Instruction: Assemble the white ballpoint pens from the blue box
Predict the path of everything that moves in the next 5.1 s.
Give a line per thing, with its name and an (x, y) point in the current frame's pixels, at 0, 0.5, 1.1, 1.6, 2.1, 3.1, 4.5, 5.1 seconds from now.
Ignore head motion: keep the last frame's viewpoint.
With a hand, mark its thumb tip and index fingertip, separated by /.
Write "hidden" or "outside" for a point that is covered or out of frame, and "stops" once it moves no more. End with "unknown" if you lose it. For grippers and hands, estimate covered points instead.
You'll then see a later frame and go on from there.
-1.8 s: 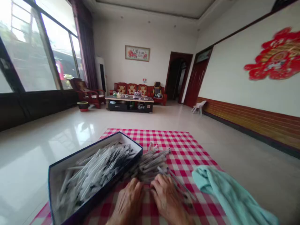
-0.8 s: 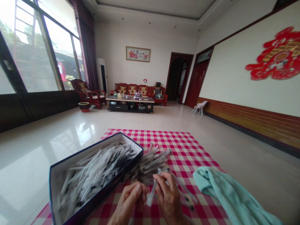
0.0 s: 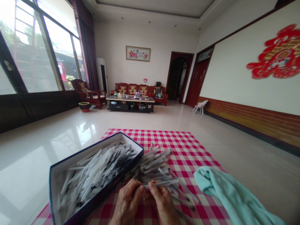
left hand: (143, 187)/(144, 193) (143, 187)/(144, 190) (142, 185)/(141, 194) (142, 185)/(141, 195) (142, 186)/(142, 194) (116, 168)/(117, 165) (107, 165)/(108, 169) (128, 174)/(130, 181)
right hand: (151, 183)/(149, 184) (151, 184)/(149, 184) (150, 184)/(149, 184) (150, 185)/(149, 184) (150, 184)/(149, 183) (151, 184)/(150, 182) (158, 180)/(157, 176) (152, 184)/(150, 185)

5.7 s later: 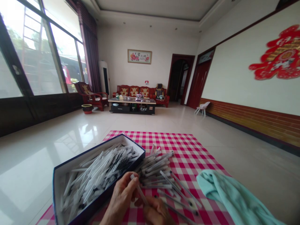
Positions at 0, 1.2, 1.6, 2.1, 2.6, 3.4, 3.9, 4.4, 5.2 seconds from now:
white ballpoint pen: (140, 192) (171, 181) (165, 183) (160, 183) (125, 167) stops
white ballpoint pen: hidden hidden (170, 182) (170, 182) (170, 182) (170, 181) (167, 178) (157, 181) (164, 189)
left hand: (139, 176)/(139, 178) (151, 190)/(150, 209) (152, 189)/(154, 202) (147, 191)/(149, 195) (116, 171)/(115, 171) (136, 182)/(137, 189) (141, 185)/(143, 191) (151, 188)/(148, 203) (147, 190)/(147, 188)

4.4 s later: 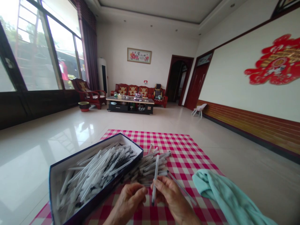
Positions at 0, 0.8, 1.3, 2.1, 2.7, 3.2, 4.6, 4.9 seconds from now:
white ballpoint pen: (155, 179) (161, 188) (161, 187) (161, 188) (161, 188) (161, 188) (160, 184) (160, 185)
left hand: (149, 187)/(146, 201) (144, 188)/(144, 187) (141, 183)/(138, 197) (142, 186)/(142, 192) (142, 186)/(142, 192) (142, 186)/(142, 192) (137, 181)/(138, 184) (119, 170)/(121, 168)
right hand: (156, 178)/(154, 184) (150, 187)/(148, 186) (149, 187)/(147, 186) (149, 187)/(148, 185) (148, 187)/(147, 186) (149, 188)/(147, 186) (153, 182)/(151, 181) (151, 184)/(151, 182)

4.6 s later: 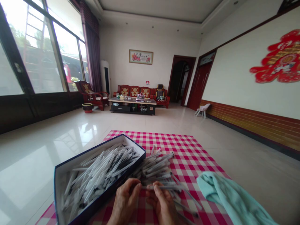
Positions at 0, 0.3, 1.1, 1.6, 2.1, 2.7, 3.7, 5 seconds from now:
white ballpoint pen: (163, 187) (163, 188) (164, 188) (168, 186) (162, 187) (139, 192) (158, 188) (174, 194)
left hand: (140, 183)/(141, 186) (122, 172)/(124, 169) (145, 191)/(147, 198) (121, 172)/(122, 176) (117, 170)/(118, 170) (134, 174)/(135, 167) (145, 190)/(146, 186) unknown
right hand: (156, 185)/(154, 184) (154, 186)/(154, 184) (154, 187)/(153, 186) (159, 183)/(158, 182) (151, 190)/(149, 191) unknown

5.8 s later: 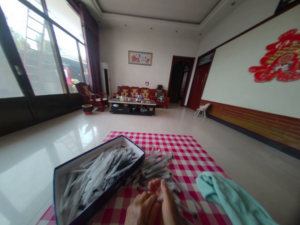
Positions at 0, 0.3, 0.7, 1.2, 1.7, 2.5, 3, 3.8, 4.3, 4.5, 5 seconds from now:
white ballpoint pen: (163, 195) (160, 185) (114, 167) hidden hidden hidden hidden hidden hidden hidden hidden
white ballpoint pen: hidden hidden hidden hidden hidden (161, 198) (160, 188) (162, 186) stops
left hand: (156, 202)/(159, 201) (149, 195)/(150, 200) (110, 166)/(111, 168) (96, 168)/(97, 168) (128, 176)/(130, 174) (146, 197)/(150, 189) (141, 184)/(142, 191) (146, 192)/(148, 189) (144, 191)/(146, 196) (143, 189)/(142, 202) (144, 188)/(141, 205)

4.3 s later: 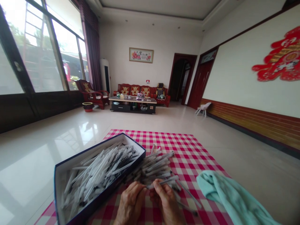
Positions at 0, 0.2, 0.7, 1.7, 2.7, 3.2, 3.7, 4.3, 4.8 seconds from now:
white ballpoint pen: (162, 182) (162, 183) (162, 183) (162, 183) (165, 182) (166, 180) (166, 180) (162, 181) (171, 179)
left hand: (145, 189)/(147, 193) (144, 186)/(143, 199) (144, 186)/(141, 202) (144, 186)/(142, 199) (144, 186)/(143, 196) (127, 173)/(127, 171) (126, 173)/(128, 170) (144, 187)/(146, 193) (123, 170)/(124, 173)
right hand: (156, 182)/(154, 184) (155, 183)/(154, 184) (156, 184)/(154, 184) (155, 184)/(154, 184) (159, 181)/(158, 179) (159, 179)/(159, 178) (159, 179)/(158, 179) (157, 181)/(155, 180) (168, 175)/(165, 172)

